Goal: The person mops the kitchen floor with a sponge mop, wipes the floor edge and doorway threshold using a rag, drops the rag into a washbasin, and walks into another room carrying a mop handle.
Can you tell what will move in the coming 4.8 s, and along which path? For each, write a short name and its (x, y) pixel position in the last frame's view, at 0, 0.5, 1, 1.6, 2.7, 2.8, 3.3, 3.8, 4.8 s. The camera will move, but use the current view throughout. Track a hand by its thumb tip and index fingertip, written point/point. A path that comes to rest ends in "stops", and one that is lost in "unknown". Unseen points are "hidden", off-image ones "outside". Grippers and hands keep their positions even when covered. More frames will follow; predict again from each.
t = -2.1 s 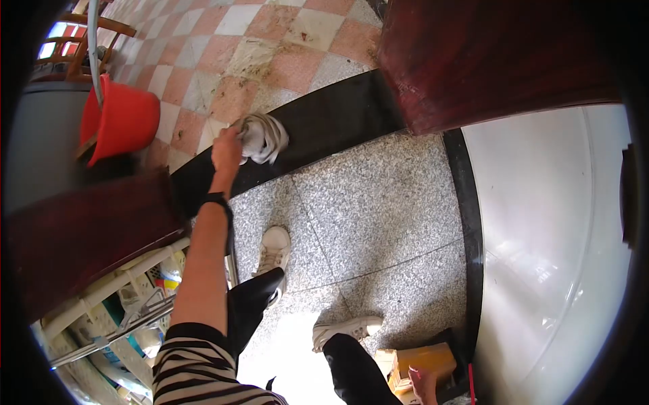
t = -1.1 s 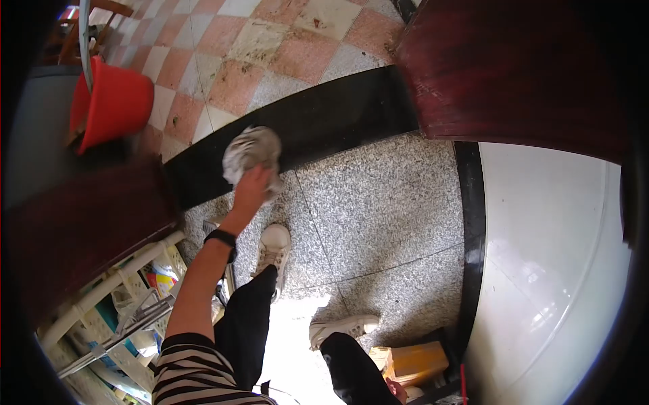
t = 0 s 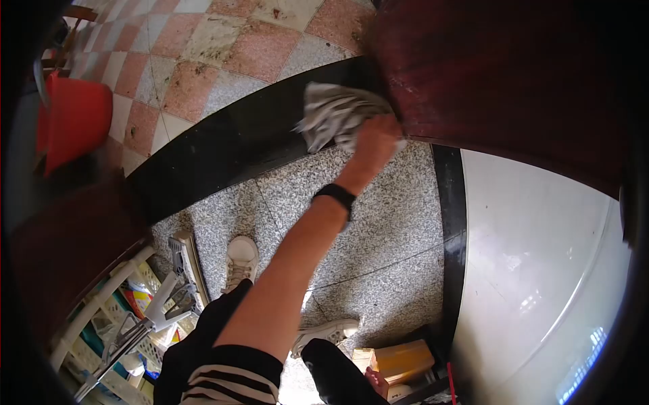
grey cloth rag: (342, 116) (228, 133) (393, 249) (301, 134) hidden hidden hidden hidden outside
left hand: (383, 138)/(387, 130) (237, 167)/(234, 144) (364, 295)/(372, 291) (261, 147)/(260, 138) unknown

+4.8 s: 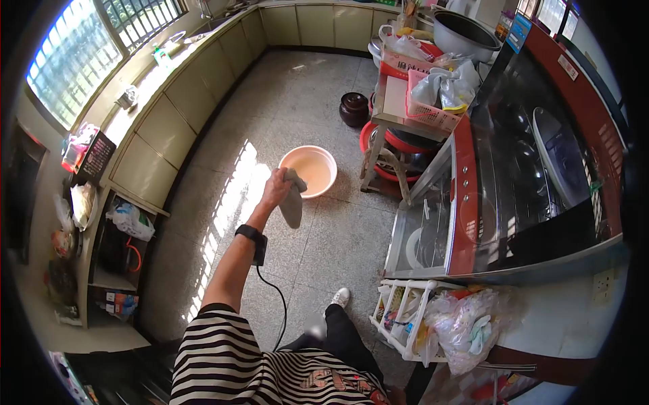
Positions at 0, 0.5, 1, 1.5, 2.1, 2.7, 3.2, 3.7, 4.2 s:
grey cloth rag: (292, 197) (307, 172) (307, 172) (307, 172) hidden hidden hidden hidden hidden
wooden-handled mop: (494, 402) (494, 402) (494, 402) (494, 402) (494, 402) (494, 402) (494, 402) outside (514, 396)
left hand: (289, 181)/(287, 170) (304, 252)/(301, 251) (308, 247)/(307, 244) (340, 332)/(345, 322) (397, 392)/(400, 383) (460, 390)/(459, 384) (469, 396)/(466, 388) outside outside/(532, 403)
right hand: (386, 389)/(387, 385) (399, 358)/(396, 359) (284, 386)/(279, 388) (273, 401)/(269, 398) outside outside outside unknown

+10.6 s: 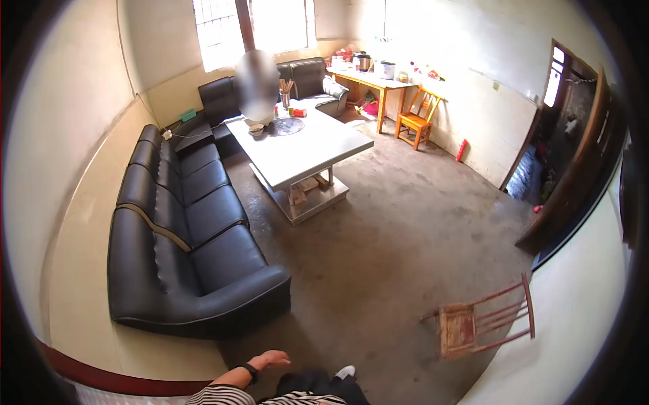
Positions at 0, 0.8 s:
left hand: (289, 362)/(286, 361) (398, 231)/(397, 231)
right hand: (389, 403)/(389, 403) (461, 244)/(459, 248)

